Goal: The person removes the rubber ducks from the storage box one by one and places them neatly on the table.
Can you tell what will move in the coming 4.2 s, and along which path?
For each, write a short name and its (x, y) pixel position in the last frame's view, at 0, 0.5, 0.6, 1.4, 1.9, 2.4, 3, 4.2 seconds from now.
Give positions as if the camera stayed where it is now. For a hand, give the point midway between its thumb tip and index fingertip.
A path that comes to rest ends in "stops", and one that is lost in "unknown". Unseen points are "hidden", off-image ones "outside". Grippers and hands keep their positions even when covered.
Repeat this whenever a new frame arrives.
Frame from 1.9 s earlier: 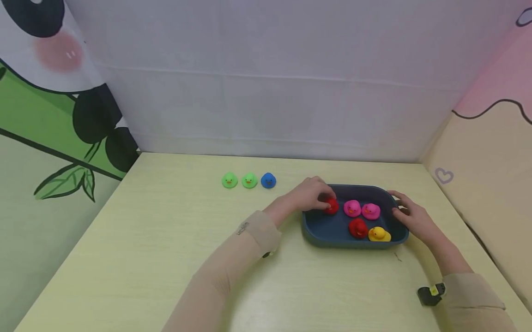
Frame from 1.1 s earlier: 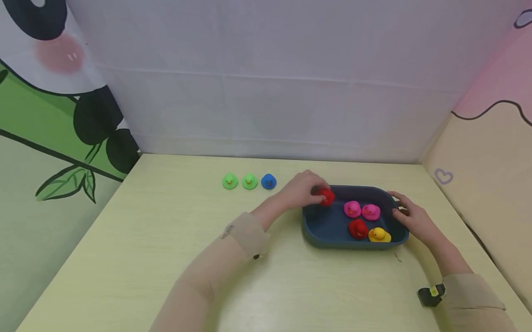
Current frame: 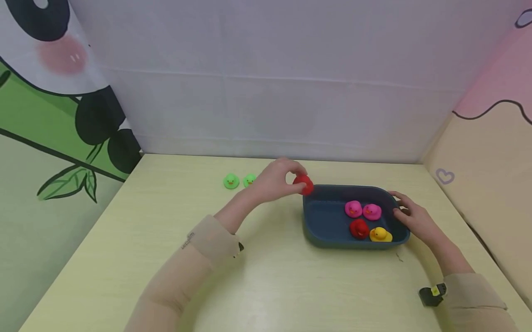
red rubber duck: (303, 185) (287, 176) (282, 175) (246, 165) (226, 164) (216, 167) (212, 172) (213, 180)
left hand: (297, 181) (280, 173) (275, 171) (238, 164) (217, 162) (209, 164) (205, 170) (205, 176)

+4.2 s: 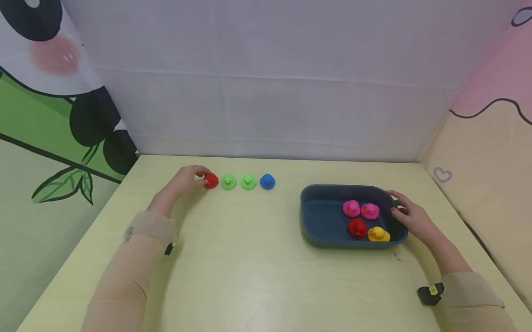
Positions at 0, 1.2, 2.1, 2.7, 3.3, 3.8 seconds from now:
left hand: (202, 177) (218, 168) (270, 185) (307, 197) (334, 207) (346, 216)

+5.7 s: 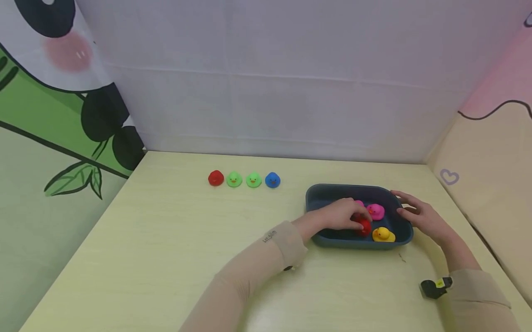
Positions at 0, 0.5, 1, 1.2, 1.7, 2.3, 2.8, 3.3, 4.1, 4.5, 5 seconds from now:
red rubber duck: (362, 227) (360, 222) (356, 218) (353, 215) (347, 211) (331, 204) (308, 198) (285, 193) (274, 194) (272, 198) (271, 199)
left hand: (358, 226) (357, 221) (352, 216) (350, 212) (344, 208) (327, 201) (302, 195) (279, 192) (268, 192) (268, 196) (266, 198)

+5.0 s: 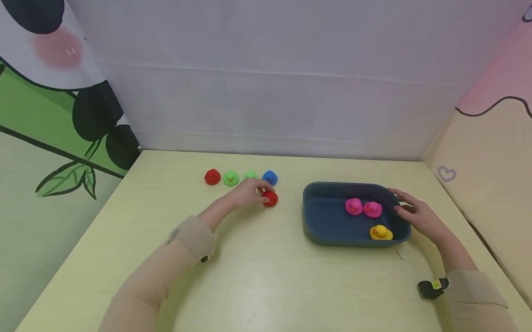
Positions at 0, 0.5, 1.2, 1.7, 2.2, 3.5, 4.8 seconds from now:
left hand: (264, 196) (265, 193) (277, 192) (291, 193) (310, 193) (344, 201) (348, 209)

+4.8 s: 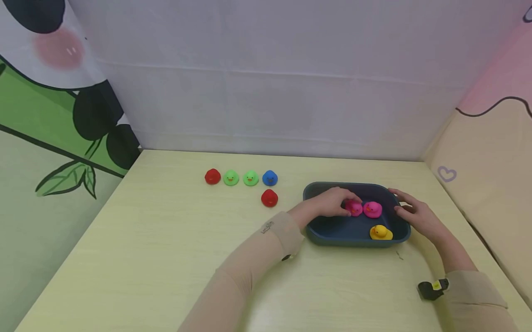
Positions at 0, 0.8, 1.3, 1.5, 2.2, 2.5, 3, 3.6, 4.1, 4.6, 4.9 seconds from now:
pink rubber duck: (353, 207) (351, 212) (353, 212) (353, 211) (347, 210) (342, 207) (333, 199) (317, 194) (291, 191) (264, 186) (256, 189)
left hand: (348, 209) (346, 210) (348, 208) (348, 209) (344, 208) (338, 204) (328, 197) (309, 193) (282, 190) (254, 185) (247, 187)

